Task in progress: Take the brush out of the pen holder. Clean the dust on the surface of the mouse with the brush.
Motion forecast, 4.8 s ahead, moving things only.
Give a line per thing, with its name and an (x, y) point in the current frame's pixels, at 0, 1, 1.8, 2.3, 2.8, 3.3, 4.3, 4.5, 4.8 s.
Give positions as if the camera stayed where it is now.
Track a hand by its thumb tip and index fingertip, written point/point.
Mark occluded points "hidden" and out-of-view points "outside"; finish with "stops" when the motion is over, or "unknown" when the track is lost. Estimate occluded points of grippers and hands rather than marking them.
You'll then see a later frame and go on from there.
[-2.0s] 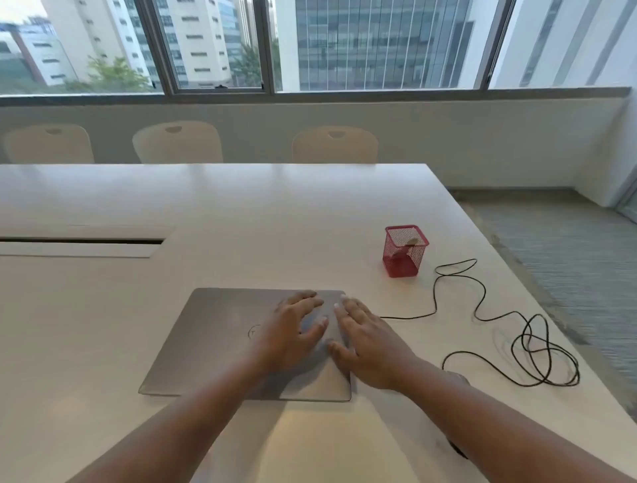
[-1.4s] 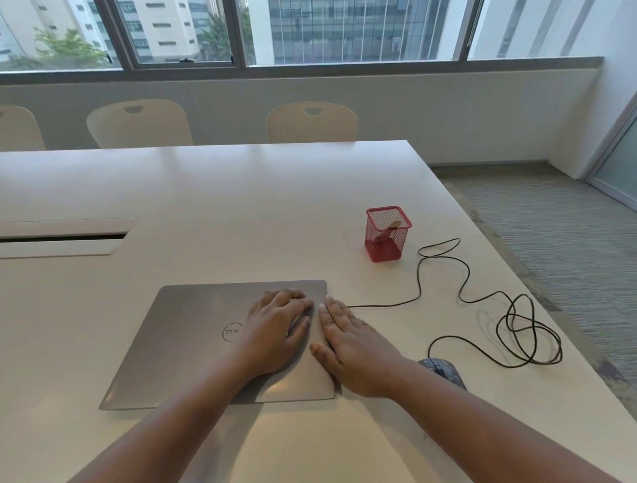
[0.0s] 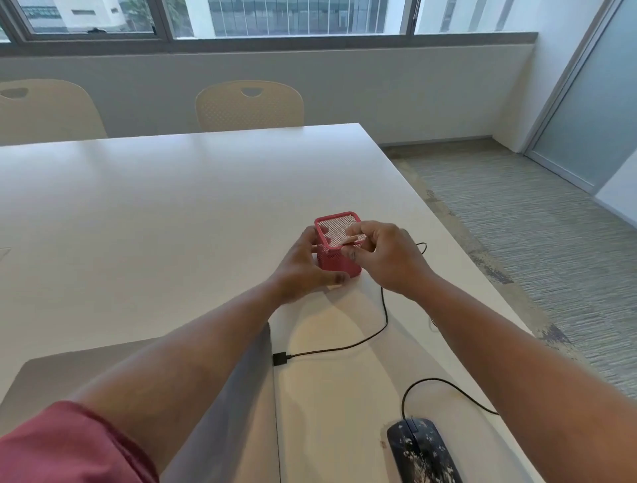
wooden brush with pink bristles: (343, 242) (387, 215) (486, 378) (536, 445) (539, 456) outside outside outside hidden
black wired computer mouse: (424, 456) (424, 456) (424, 456) outside outside outside outside outside outside
left hand: (343, 281)/(329, 236) (339, 289)/(316, 229) outside/(376, 359) outside/(390, 388) outside/(396, 389) outside/(429, 429) unknown
right hand: (344, 248)/(346, 233) (406, 207)/(399, 207) (525, 342)/(518, 348) (556, 418)/(564, 424) (549, 432)/(562, 437) (579, 466)/(586, 473) outside outside outside

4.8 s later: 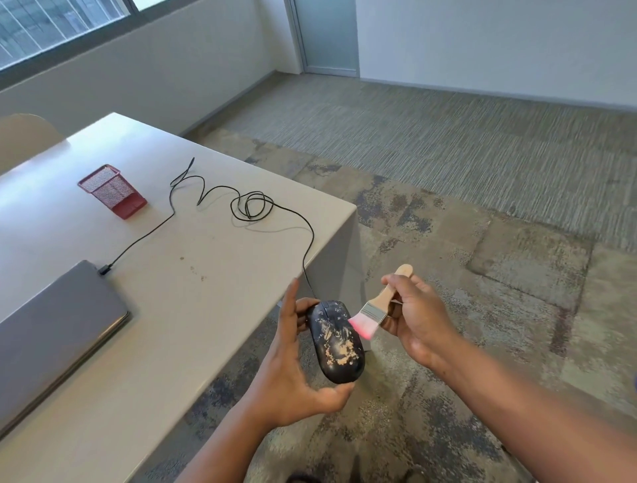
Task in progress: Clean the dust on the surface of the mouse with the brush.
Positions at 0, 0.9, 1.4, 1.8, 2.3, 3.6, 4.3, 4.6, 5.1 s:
wooden brush with pink bristles: (381, 302) (386, 322) (390, 307) (364, 304) (378, 310) (388, 323) (379, 335) (394, 335) (406, 330)
black wired computer mouse: (336, 342) (340, 357) (335, 365) (336, 373) (334, 374) (333, 367) (331, 356) stops
left hand: (351, 390)/(300, 283) (354, 411)/(292, 301) (355, 422)/(290, 310) (355, 436)/(292, 313) (353, 436)/(295, 315) (357, 428)/(295, 310) (359, 417)/(298, 299) (356, 412)/(292, 299) (360, 410)/(296, 297)
right hand: (385, 278)/(385, 281) (388, 298)/(389, 300) (401, 287)/(402, 290) (369, 292)/(378, 286) (382, 296)/(395, 291) (391, 309)/(410, 297) (389, 317)/(403, 303) (402, 318)/(415, 305) (411, 316)/(425, 304)

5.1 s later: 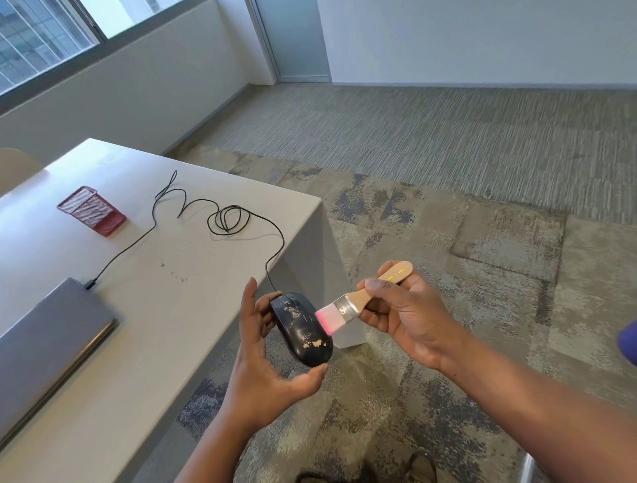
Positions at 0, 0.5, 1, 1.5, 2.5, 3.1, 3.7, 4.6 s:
wooden brush with pink bristles: (360, 298) (351, 311) (371, 299) (344, 285) (327, 296) (363, 302) (357, 292) (344, 316)
black wired computer mouse: (302, 330) (298, 329) (302, 330) (312, 340) (313, 342) (309, 334) (313, 332) (308, 321)
left hand: (326, 373)/(260, 281) (326, 372)/(256, 281) (329, 376)/(259, 281) (334, 389)/(272, 285) (333, 384)/(257, 285) (331, 377)/(256, 281) (336, 372)/(259, 278) (336, 362)/(259, 269)
right hand: (363, 284)/(375, 273) (355, 297)/(366, 283) (375, 287)/(384, 278) (352, 271)/(354, 273) (331, 299)/(324, 300) (375, 304)/(365, 302) (363, 282)/(367, 270) (348, 302)/(353, 291)

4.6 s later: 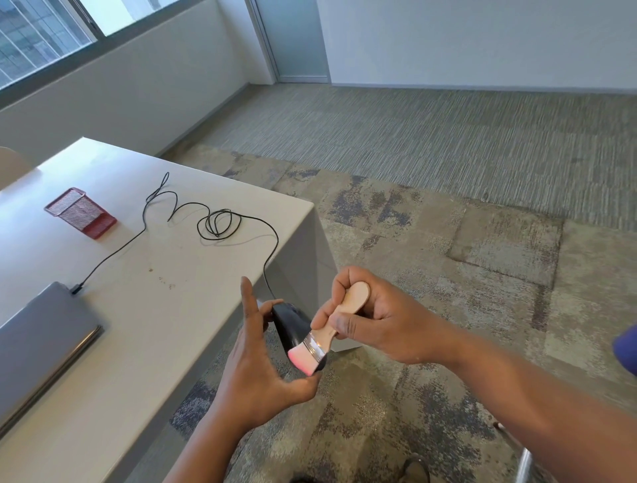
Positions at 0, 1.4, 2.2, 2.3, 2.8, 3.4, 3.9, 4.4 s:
wooden brush with pink bristles: (329, 330) (326, 334) (338, 321) (329, 301) (336, 322) (360, 290) (340, 293) (350, 273)
black wired computer mouse: (295, 333) (301, 339) (300, 341) (301, 344) (301, 338) (303, 339) (299, 336) (300, 334)
right hand: (334, 315)/(339, 305) (315, 330)/(319, 313) (330, 319)/(335, 301) (326, 302)/(336, 285) (342, 304)/(348, 293) (366, 278)/(374, 265) (347, 282)/(346, 277) (358, 265)/(360, 259)

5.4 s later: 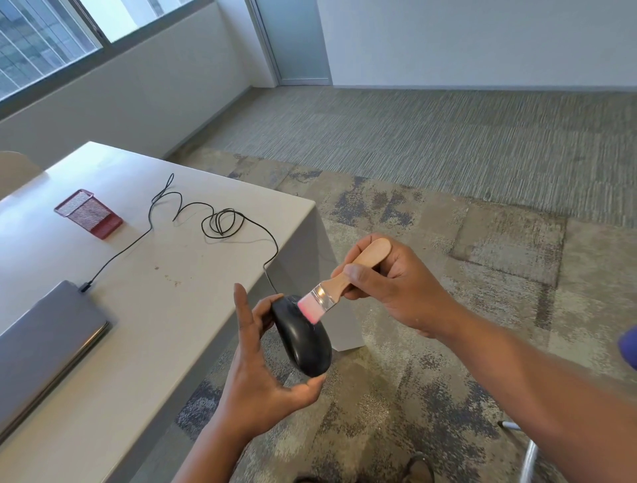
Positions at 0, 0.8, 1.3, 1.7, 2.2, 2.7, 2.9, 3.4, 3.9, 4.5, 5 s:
wooden brush with pink bristles: (342, 281) (342, 301) (341, 289) (351, 280) (355, 297) (348, 293) (354, 286) (356, 293) (339, 298) (336, 294) (334, 320)
black wired computer mouse: (302, 336) (300, 342) (306, 339) (306, 331) (303, 327) (304, 326) (304, 324) (302, 322) (301, 321) (303, 325) (296, 323)
left hand: (324, 381)/(245, 284) (327, 390)/(249, 288) (330, 385)/(255, 285) (328, 379)/(257, 280) (326, 373)/(254, 277) (328, 370)/(253, 275) (327, 368)/(253, 275) stops
right hand: (347, 272)/(348, 269) (343, 289)/(341, 285) (342, 277)/(340, 272) (352, 269)/(350, 265) (352, 277)/(350, 274) (348, 279)/(347, 277) (353, 272)/(352, 268) (363, 277)/(365, 271) (350, 286)/(351, 279) (350, 281)/(353, 271) (339, 312)/(338, 307)

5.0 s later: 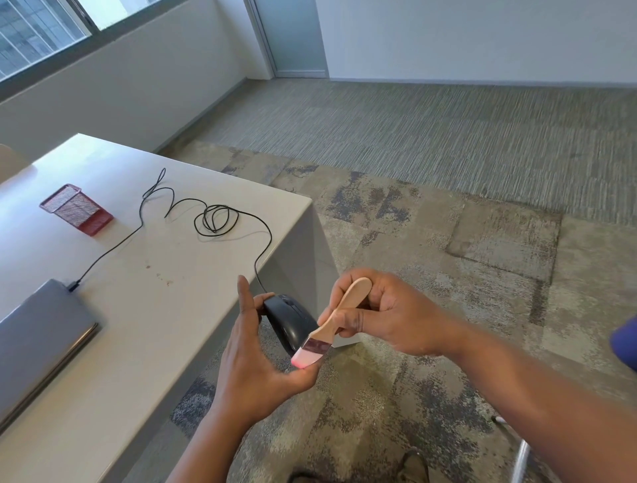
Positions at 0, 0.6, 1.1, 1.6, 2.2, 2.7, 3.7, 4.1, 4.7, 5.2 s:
wooden brush with pink bristles: (331, 325) (328, 312) (358, 310) (332, 310) (337, 269) (340, 276) (347, 280) (339, 270) (335, 270) (333, 269)
black wired computer mouse: (292, 327) (295, 325) (292, 325) (314, 346) (318, 352) (317, 355) (319, 355) (315, 351) (323, 358) (321, 359)
left hand: (323, 369)/(239, 274) (322, 366)/(244, 272) (318, 366)/(239, 274) (330, 396)/(261, 284) (328, 404)/(261, 289) (327, 408)/(258, 291) (325, 405)/(260, 290) (325, 404)/(256, 288) (327, 409)/(265, 290) (325, 408)/(262, 292)
right hand: (337, 316)/(336, 311) (334, 306)/(332, 298) (362, 296)/(361, 289) (332, 292)/(333, 283) (344, 256)/(348, 248) (345, 254)/(349, 246) (333, 250)/(342, 248) (337, 251)/(342, 243) (331, 253)/(336, 247) (330, 256)/(337, 246)

